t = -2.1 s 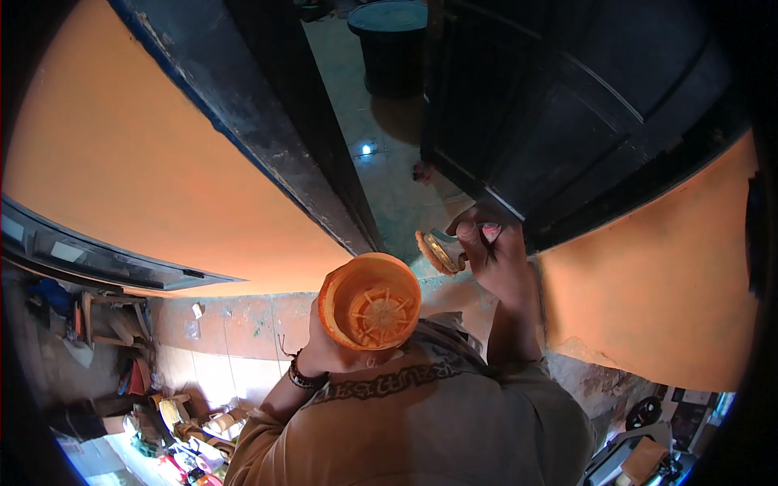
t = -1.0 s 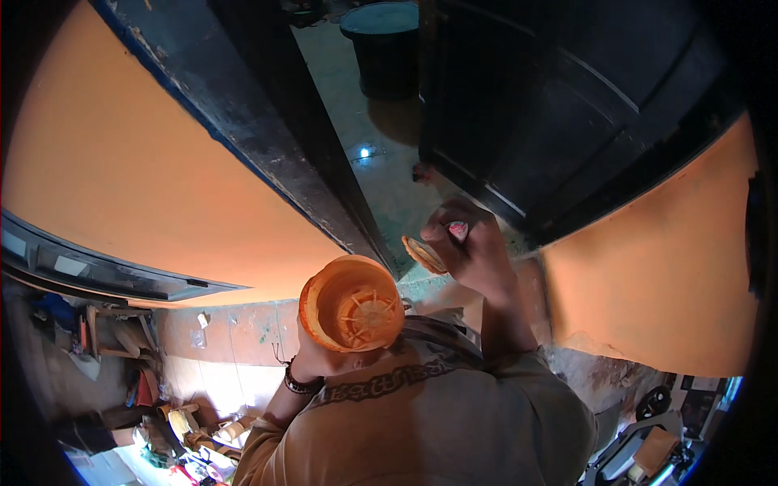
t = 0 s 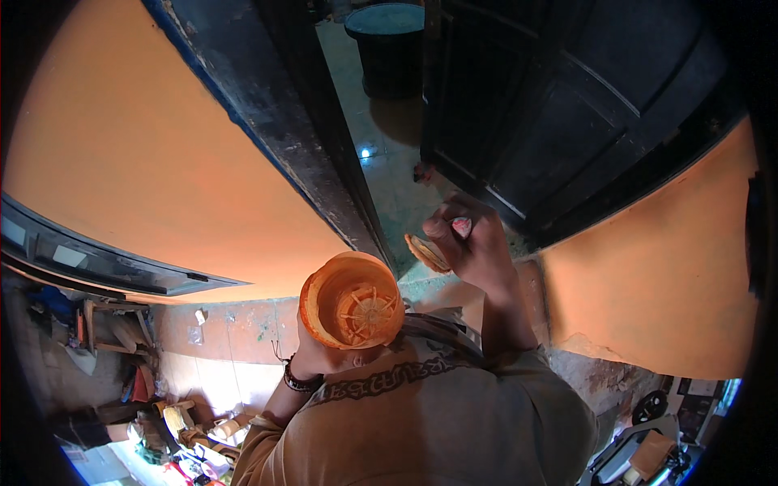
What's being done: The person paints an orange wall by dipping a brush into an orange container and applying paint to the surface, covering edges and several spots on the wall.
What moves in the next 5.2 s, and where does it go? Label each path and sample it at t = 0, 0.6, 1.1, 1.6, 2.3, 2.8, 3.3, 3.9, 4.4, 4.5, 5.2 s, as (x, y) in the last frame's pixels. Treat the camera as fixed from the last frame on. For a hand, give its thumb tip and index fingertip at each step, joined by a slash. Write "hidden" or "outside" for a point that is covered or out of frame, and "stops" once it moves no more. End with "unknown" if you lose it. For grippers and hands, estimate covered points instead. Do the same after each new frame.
orange plastic paint container: (351, 301) (348, 304) (345, 307) (338, 306) (320, 309) (251, 322) (214, 328) (209, 342) (199, 356) (197, 355) (180, 328)
paintbrush: (434, 248) (432, 253) (429, 258) (426, 257) (434, 291) (311, 305) (84, 201) (54, 228) (235, 257) (130, 240) (59, 251)
left hand: (374, 355)/(349, 274) (365, 355)/(343, 278) (366, 360)/(342, 282) (360, 358)/(333, 280) (354, 358)/(304, 280) (283, 351)/(242, 301) (241, 361)/(207, 309) (232, 365)/(201, 324) (214, 375)/(196, 341) (212, 374)/(195, 340) (192, 355)/(180, 310)
right hand: (421, 222)/(433, 225) (418, 225)/(435, 232) (414, 228)/(434, 230) (417, 220)/(434, 231) (447, 246)/(456, 262) (319, 303)/(328, 296) (106, 201)/(99, 209) (94, 241)/(81, 254) (250, 265)/(239, 274) (145, 246)/(136, 271) (92, 295)/(87, 306)

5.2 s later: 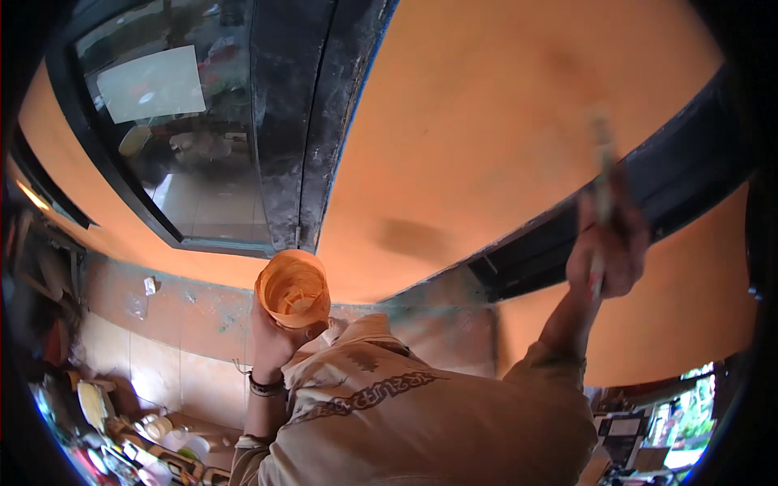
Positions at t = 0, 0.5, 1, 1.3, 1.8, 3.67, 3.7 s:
orange plastic paint container: (293, 289) (235, 320) (249, 321) (267, 316) (268, 329) (248, 349) (247, 350)
paintbrush: (603, 158) (400, 242) (393, 244) (377, 310) (374, 321) (330, 328) (329, 327)
left hand: (327, 325)/(288, 265) (254, 357)/(227, 291) (268, 353)/(234, 275) (291, 349)/(249, 268) (282, 362)/(253, 288) (260, 388)/(245, 318) (259, 388)/(244, 318)
right hand: (593, 202)/(593, 206) (407, 259)/(401, 261) (388, 262)/(386, 263) (383, 312)/(392, 316) (370, 319)/(379, 321) (331, 331)/(335, 327) (331, 330)/(335, 327)

